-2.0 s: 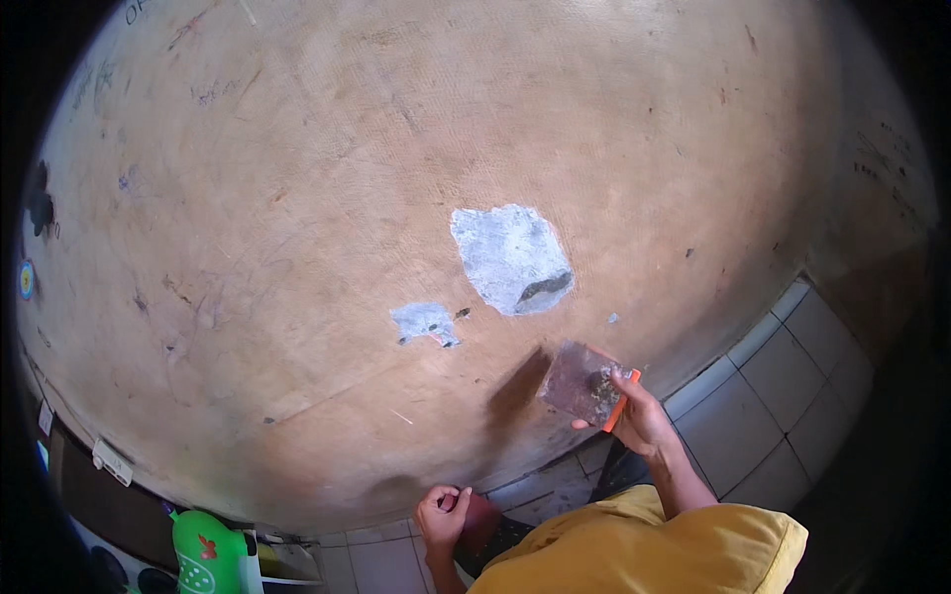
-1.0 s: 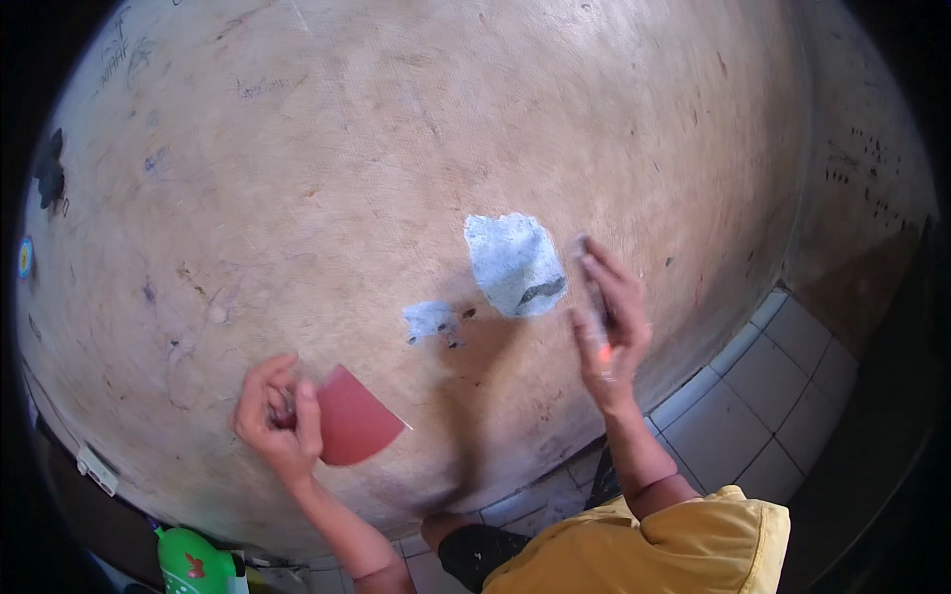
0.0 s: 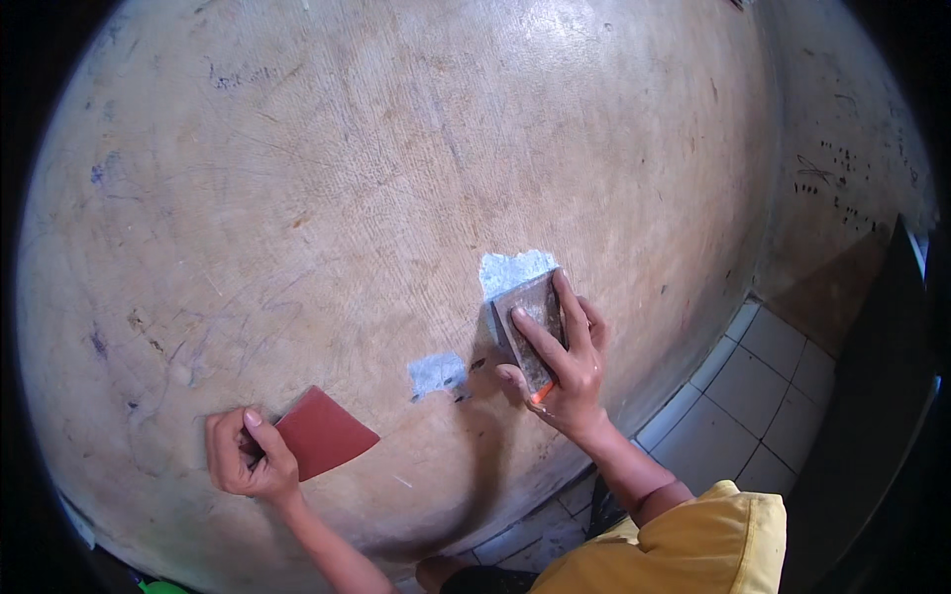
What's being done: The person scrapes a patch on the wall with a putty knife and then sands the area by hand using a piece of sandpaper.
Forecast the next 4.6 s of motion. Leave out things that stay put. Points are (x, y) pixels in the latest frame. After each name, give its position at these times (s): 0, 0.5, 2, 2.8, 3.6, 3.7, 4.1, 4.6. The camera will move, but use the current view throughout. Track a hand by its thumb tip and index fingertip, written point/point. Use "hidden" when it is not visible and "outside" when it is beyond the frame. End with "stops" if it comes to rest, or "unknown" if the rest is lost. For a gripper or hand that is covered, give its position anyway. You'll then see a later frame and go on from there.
metal putty knife with orange grip: (533, 333) (551, 313) (540, 337) (546, 324) (538, 335) (534, 322) (536, 333) (535, 334)
right hand: (500, 364)/(517, 313) (530, 337)/(539, 290) (523, 358)/(509, 322) (537, 344)/(522, 317) (531, 358)/(515, 332) (526, 343)/(510, 317) (534, 352)/(512, 329) (535, 355)/(514, 332)

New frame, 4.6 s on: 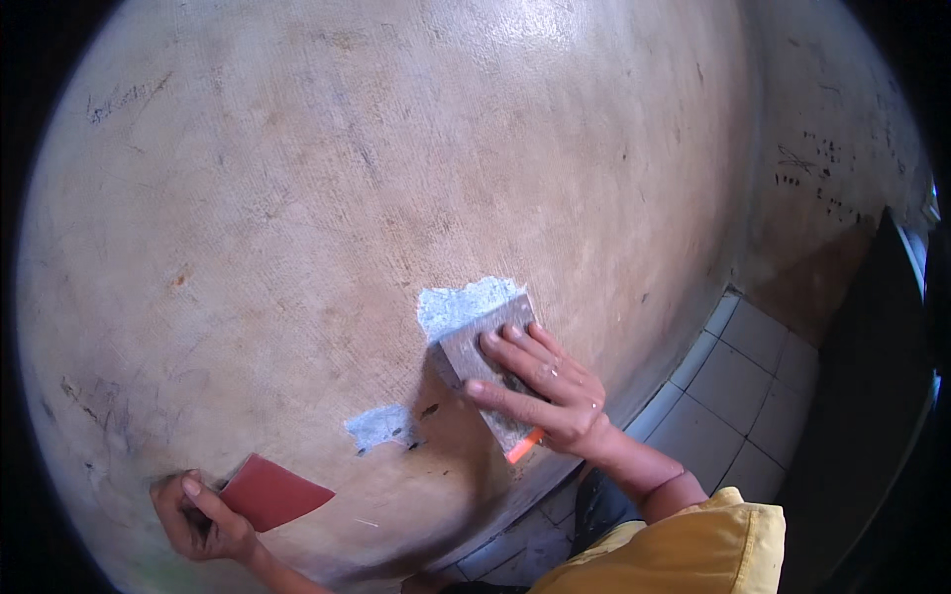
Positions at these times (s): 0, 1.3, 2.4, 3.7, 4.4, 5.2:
metal putty knife with orange grip: (496, 371) (502, 368) (490, 352) (508, 343) (506, 342) (502, 336)
left hand: (181, 481)/(190, 481) (185, 475)/(197, 482) (183, 473)/(192, 476) (185, 462)/(195, 472) (183, 463)/(194, 472) (192, 463)/(202, 471)
right hand: (499, 393)/(470, 373) (502, 394)/(477, 371) (495, 379)/(466, 358) (510, 371)/(477, 348) (507, 375)/(481, 346) (504, 359)/(482, 316)

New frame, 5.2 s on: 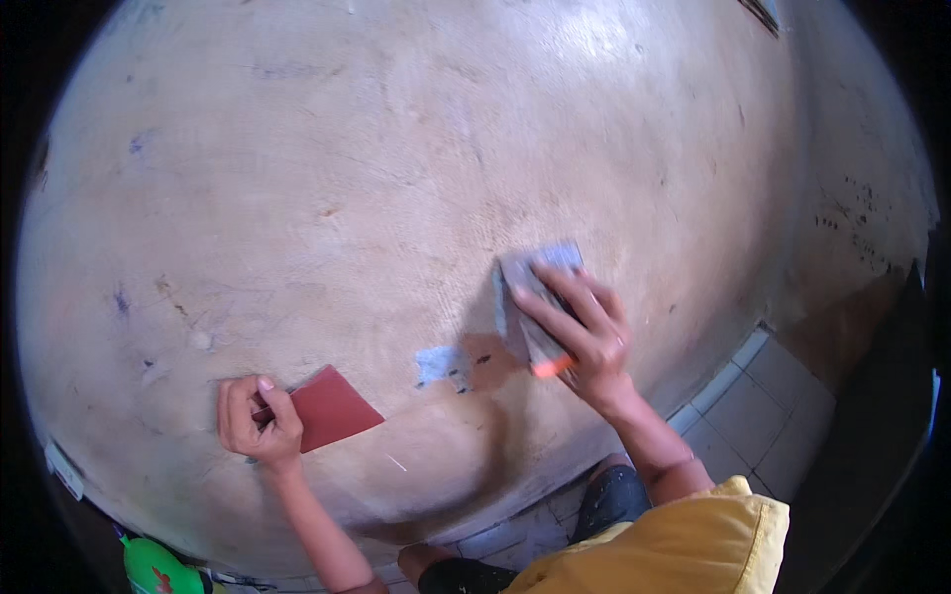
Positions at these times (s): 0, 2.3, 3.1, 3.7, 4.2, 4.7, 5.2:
metal putty knife with orange grip: (538, 309) (779, 261) (627, 405) (597, 345) (599, 343) (586, 359) (586, 356)
red-brown sandpaper sheet: (328, 408) hidden (528, 556) outside outside hidden hidden
left hand: (255, 376)/(261, 385) (268, 590)/(273, 593) (529, 524)/(499, 540) (377, 586)/outside (346, 593)/outside unknown
right hand: (537, 330)/(525, 290) (784, 247)/(782, 238) (628, 397)/(633, 398) (597, 348)/(607, 336) (592, 344)/(603, 335) (583, 356)/(595, 349) (577, 353)/(587, 356)

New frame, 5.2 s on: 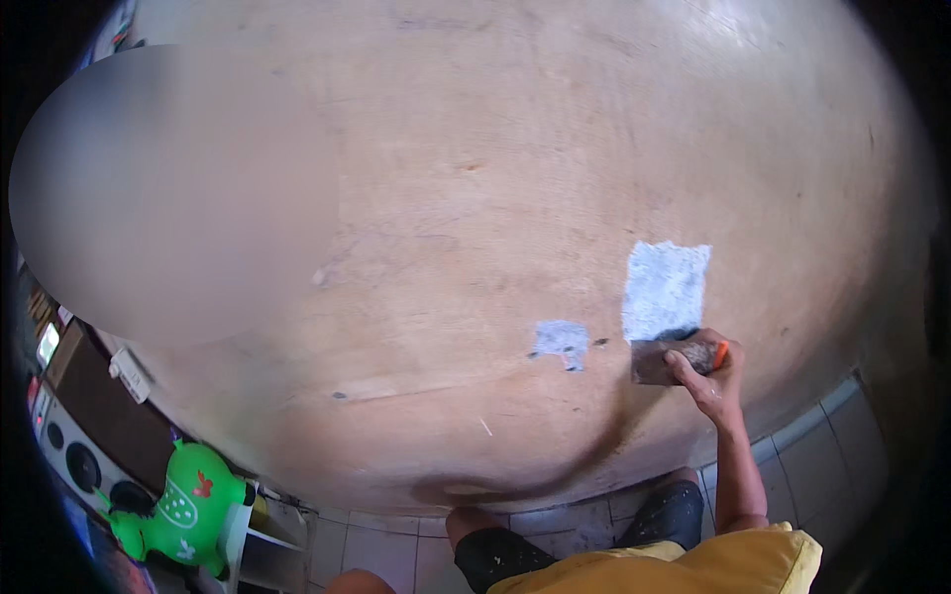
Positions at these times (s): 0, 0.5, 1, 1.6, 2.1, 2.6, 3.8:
right hand: (669, 356)/(677, 361) (680, 349)/(691, 353) (669, 350)/(675, 347) (662, 360)/(667, 353) (672, 357)/(674, 347) (669, 357)/(671, 347) (665, 350)/(670, 338)

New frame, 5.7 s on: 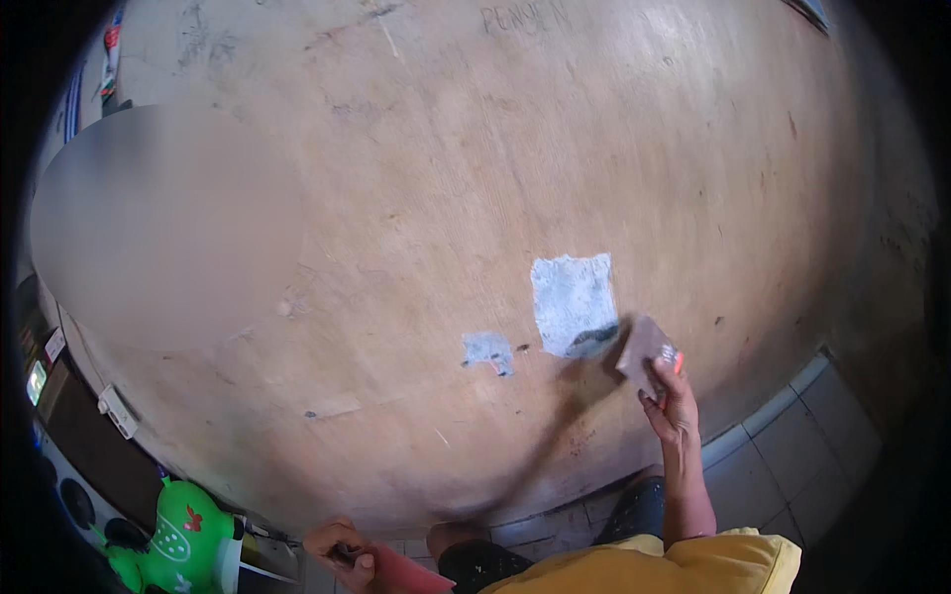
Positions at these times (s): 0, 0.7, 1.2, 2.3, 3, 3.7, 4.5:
metal putty knife with orange grip: (646, 355) (603, 331) (598, 331) (606, 341) (614, 336) (612, 340) (575, 326)
red-brown sandpaper sheet: (404, 573) (403, 468) (437, 454) stops
left hand: (364, 562)/(351, 530) (378, 471)/(377, 469) (401, 444)/(403, 464) (408, 449)/(408, 462) stops
right hand: (654, 366)/(648, 350) (600, 329)/(609, 328) (588, 327)/(603, 328) (605, 339)/(623, 336) (615, 332)/(634, 329) (610, 335)/(629, 331) (570, 323)/(613, 292)

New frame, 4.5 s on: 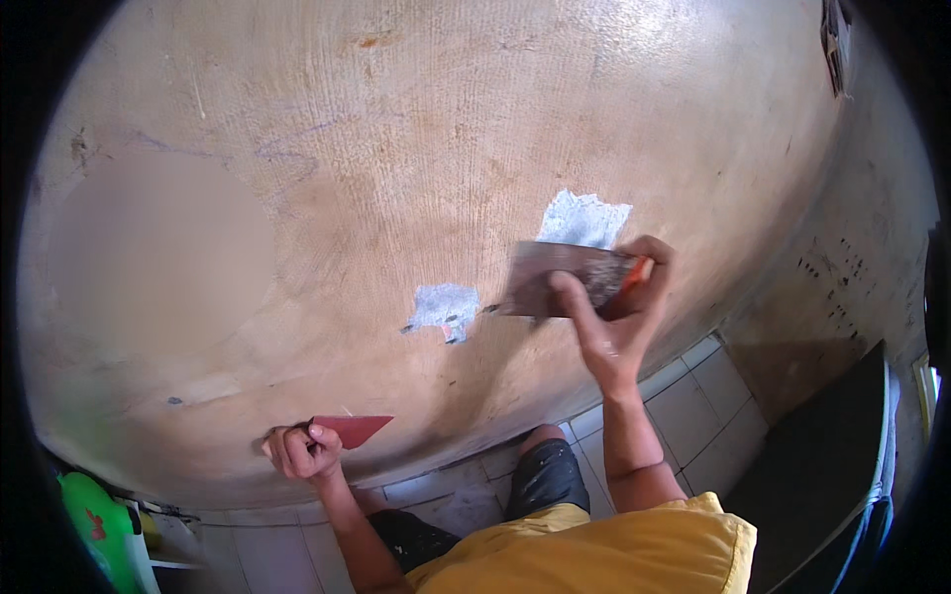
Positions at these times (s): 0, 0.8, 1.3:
metal putty knife with orange grip: (568, 281) (534, 271) (629, 322)
right hand: (561, 276)/(625, 248) (539, 264)/(606, 234) (612, 314)/(633, 285)

